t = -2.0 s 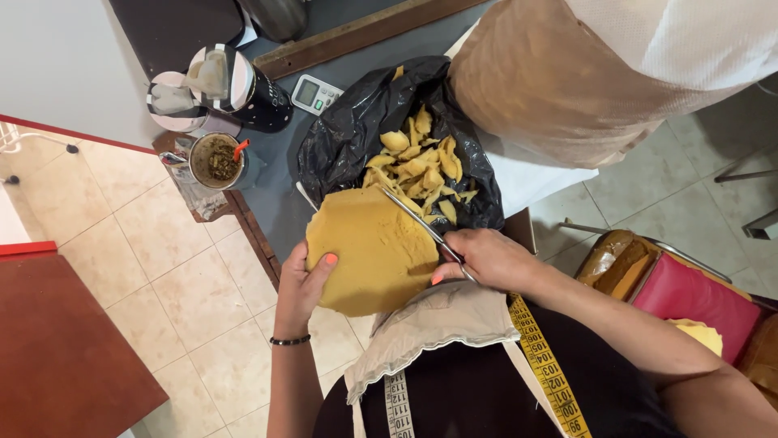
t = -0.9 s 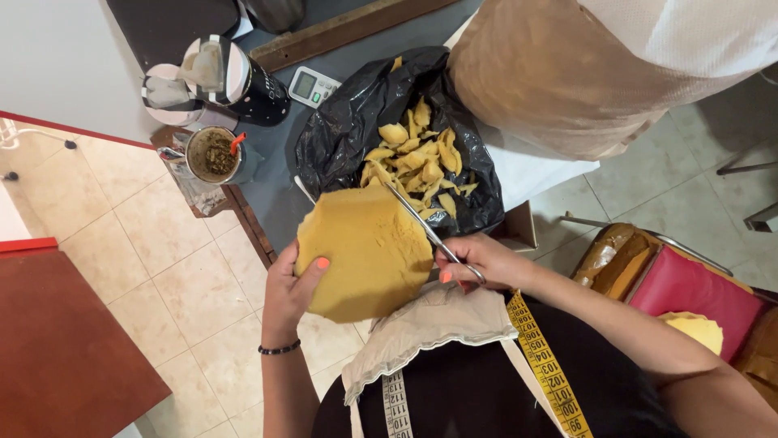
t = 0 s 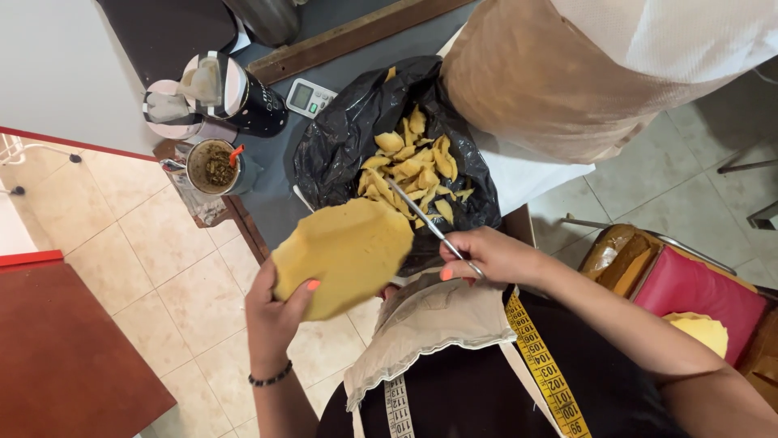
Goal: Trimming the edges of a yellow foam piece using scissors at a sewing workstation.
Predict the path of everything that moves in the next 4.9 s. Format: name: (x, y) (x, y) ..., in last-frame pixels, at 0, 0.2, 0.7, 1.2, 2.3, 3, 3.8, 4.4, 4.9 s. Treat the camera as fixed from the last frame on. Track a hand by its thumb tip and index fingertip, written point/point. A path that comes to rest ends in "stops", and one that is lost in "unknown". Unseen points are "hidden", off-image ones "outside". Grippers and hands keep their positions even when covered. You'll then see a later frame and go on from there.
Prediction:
round yellow foam pad: (343, 257) (319, 238) (358, 209) (324, 224) (322, 235) (349, 240) (347, 244) (349, 238) (343, 243)
metal scissors: (432, 227) (447, 211) (468, 193) (430, 228) (423, 229) (422, 226) (430, 234) (422, 233) (424, 228)
left hand: (316, 279)/(291, 250) (298, 282)/(279, 263) (282, 271)/(269, 230) (309, 251)/(283, 226) (302, 256)/(278, 230) (336, 262)/(307, 234) (326, 264)/(306, 234) (330, 258)/(308, 229) (319, 263)/(304, 232)
right hand: (442, 273)/(457, 266) (460, 250)/(450, 252) (436, 235)/(442, 228) (425, 280)/(432, 251) (427, 283)/(440, 259) (414, 269)/(439, 253) (425, 286)/(437, 251) (414, 273)/(438, 266) (426, 282)/(441, 246)

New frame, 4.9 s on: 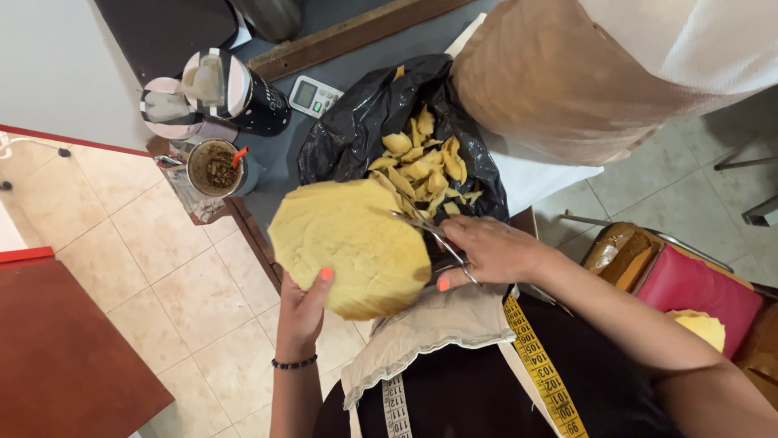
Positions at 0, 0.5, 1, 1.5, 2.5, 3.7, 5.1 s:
round yellow foam pad: (350, 247) (368, 245) (338, 240) (366, 247) (366, 247) (366, 249) (335, 244)
metal scissors: (433, 231) (431, 225) (439, 225) (423, 230) (422, 233) (433, 221) (473, 209)
left hand: (327, 268)/(310, 235) (344, 261)/(326, 229) (297, 250)/(295, 227) (334, 247)/(330, 228) (333, 245)/(330, 228) (338, 244)/(333, 233) (339, 192)/(339, 165)
right hand: (436, 287)/(450, 249) (428, 271)/(452, 253) (437, 277)/(453, 246) (422, 275)/(444, 254) (425, 278)/(449, 261) (432, 264)/(451, 250) (467, 257)/(477, 241)

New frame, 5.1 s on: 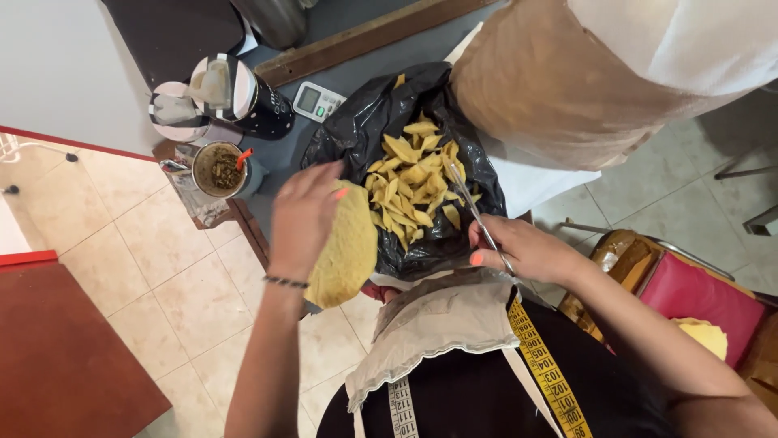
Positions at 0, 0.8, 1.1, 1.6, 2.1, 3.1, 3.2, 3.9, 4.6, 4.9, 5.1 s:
round yellow foam pad: (337, 243) (322, 237) (322, 237) (331, 240) (348, 257) (354, 277) (349, 277) (327, 259) (337, 266) (337, 263) (343, 259)
metal scissors: (473, 211) (436, 217) (436, 218) (468, 215) (425, 240) (431, 252) (424, 251) (410, 252) (417, 253) (431, 245) (416, 248)
left hand: (341, 192)/(342, 165) (405, 201)/(402, 198) (393, 196)/(395, 187) (352, 246)/(296, 190) (336, 255)/(314, 227) (360, 255)/(342, 232) (353, 255)/(338, 233) (370, 238)/(368, 214) (369, 235)/(362, 211) (364, 225)/(363, 209) (374, 223)/(372, 211)
right hand: (467, 257)/(477, 242) (431, 259)/(453, 249) (436, 260)/(460, 255) (466, 272)/(477, 238) (428, 300)/(441, 247) (422, 294)/(438, 273) (418, 296)/(436, 280) (404, 306)/(429, 264) (409, 291)/(432, 281) (422, 290)/(443, 270) (404, 297)/(440, 257)

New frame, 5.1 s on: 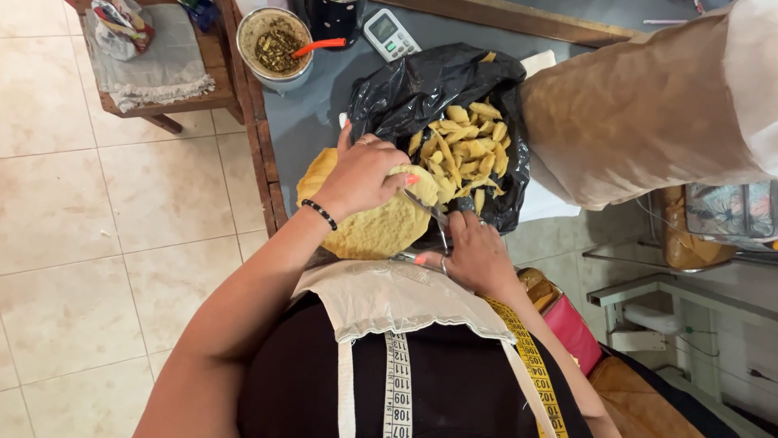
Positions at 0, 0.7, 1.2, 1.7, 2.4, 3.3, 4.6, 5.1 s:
round yellow foam pad: (366, 204) (365, 204) (371, 206) (378, 206) (380, 215) (385, 209) (388, 205) (384, 197)
metal scissors: (439, 219) (452, 219) (437, 222) (443, 226) (444, 218) (446, 229) (442, 220) (455, 220)
left hand: (409, 180)/(406, 169) (403, 176)/(404, 164) (408, 173)/(409, 161) (420, 180)/(417, 165) (406, 204)/(421, 141) (413, 192)/(414, 165) (415, 192)/(409, 152) (408, 170)/(408, 149)
right hand: (416, 261)/(453, 235) (436, 255)/(450, 249) (422, 256)/(439, 248) (426, 262)/(444, 258) (427, 257)/(463, 225) (432, 278)/(453, 247) (426, 255)/(445, 251) (443, 271)/(464, 238)

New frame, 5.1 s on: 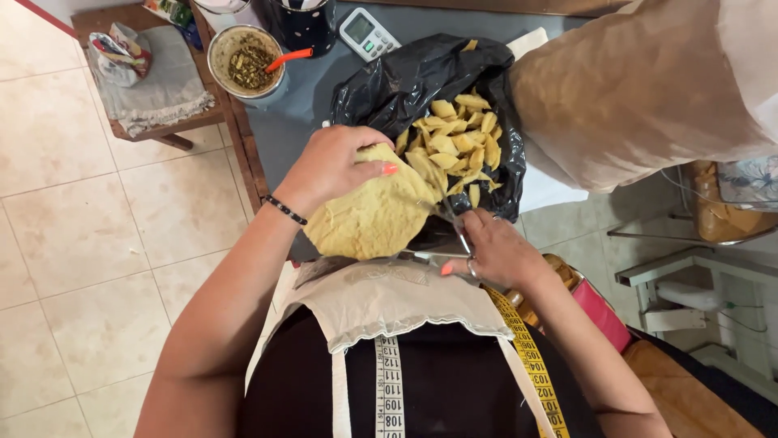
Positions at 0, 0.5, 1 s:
round yellow foam pad: (368, 202) (367, 208) (382, 185)
metal scissors: (450, 215) (434, 213) (449, 210)
left hand: (391, 171)/(391, 149) (391, 164)/(390, 150) (399, 153)/(402, 135)
right hand: (440, 269)/(462, 233) (423, 254)/(451, 242) (445, 261)/(456, 230)

